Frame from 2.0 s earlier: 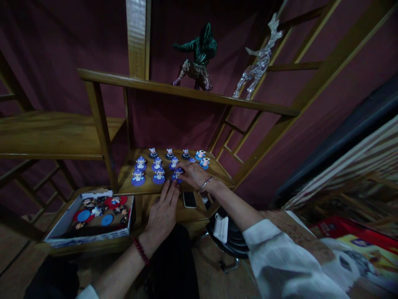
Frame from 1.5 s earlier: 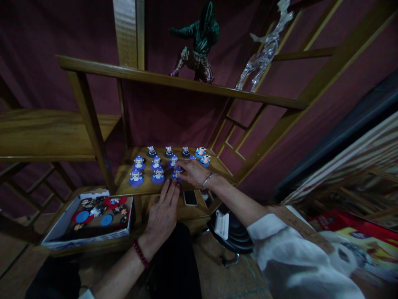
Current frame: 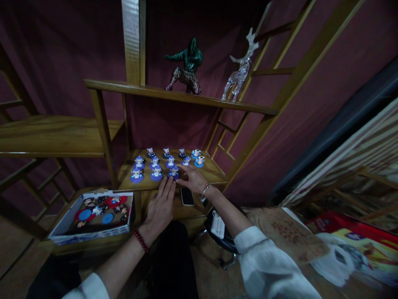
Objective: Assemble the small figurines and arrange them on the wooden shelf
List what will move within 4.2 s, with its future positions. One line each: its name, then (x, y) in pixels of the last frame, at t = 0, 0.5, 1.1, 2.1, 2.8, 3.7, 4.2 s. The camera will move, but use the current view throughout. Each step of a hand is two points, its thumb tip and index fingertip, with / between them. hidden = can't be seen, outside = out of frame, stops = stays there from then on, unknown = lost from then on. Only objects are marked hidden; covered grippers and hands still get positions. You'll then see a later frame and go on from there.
left hand: (167, 201)/(175, 182) (168, 200)/(175, 183) (167, 200)/(175, 183) (163, 203)/(170, 185) (158, 206)/(165, 189) (136, 227)/(146, 221) (108, 231)/(120, 223)
right hand: (177, 180)/(174, 165) (177, 180)/(175, 167) (177, 179)/(175, 168) (178, 179)/(176, 167) (186, 176)/(185, 171) (143, 212)/(138, 211) (118, 217)/(113, 215)

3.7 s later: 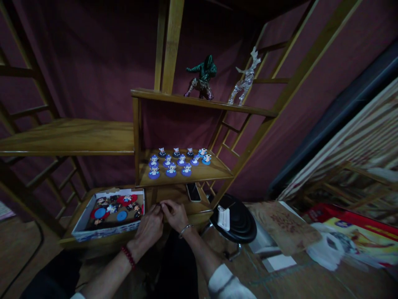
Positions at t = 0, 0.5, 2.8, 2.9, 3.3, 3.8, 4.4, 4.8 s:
left hand: (157, 219)/(165, 214) (130, 224)/(139, 217) (92, 223)/(93, 226) (92, 223)/(94, 226) (93, 222)/(97, 224) (93, 223)/(98, 223) (104, 221)/(109, 222) (105, 218)/(109, 218)
right hand: (163, 205)/(158, 204) (138, 212)/(133, 210) (132, 208)/(130, 209) (132, 210)/(131, 210) (128, 215)/(128, 212) (127, 217)/(126, 209) (126, 212)/(127, 210) (127, 210)/(127, 210)

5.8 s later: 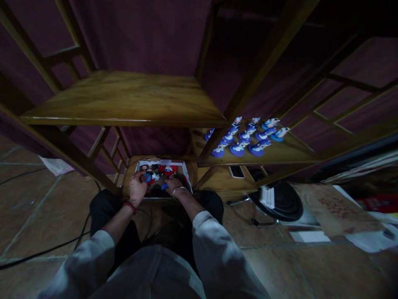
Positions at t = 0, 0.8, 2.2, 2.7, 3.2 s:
round blue figurine base: (164, 187) (164, 182) (153, 182) stops
right hand: (167, 190)/(165, 186) (168, 182)/(164, 178) (160, 182)/(157, 174) (159, 182)/(156, 177) (162, 180)/(160, 175)

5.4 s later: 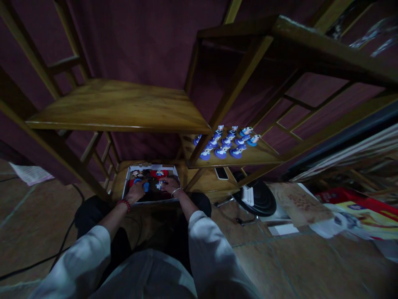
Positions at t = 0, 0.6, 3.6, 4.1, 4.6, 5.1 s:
round blue figurine base: (146, 187) (141, 179) (153, 188) (153, 183) (153, 178) (153, 178)
small white cartoon figurine: (159, 186) (162, 181) (157, 182) (157, 177) (158, 174) (158, 174)
left hand: (144, 187)/(148, 183) (138, 181)/(141, 174) (153, 189)/(156, 184) (153, 184)/(154, 180) (154, 180)/(154, 176) (153, 181)/(153, 175)
right hand: (161, 185)/(158, 180) (164, 181)/(161, 176) (160, 181)/(157, 178) (159, 181)/(156, 175) (159, 178)/(158, 171) (159, 178)/(158, 170)

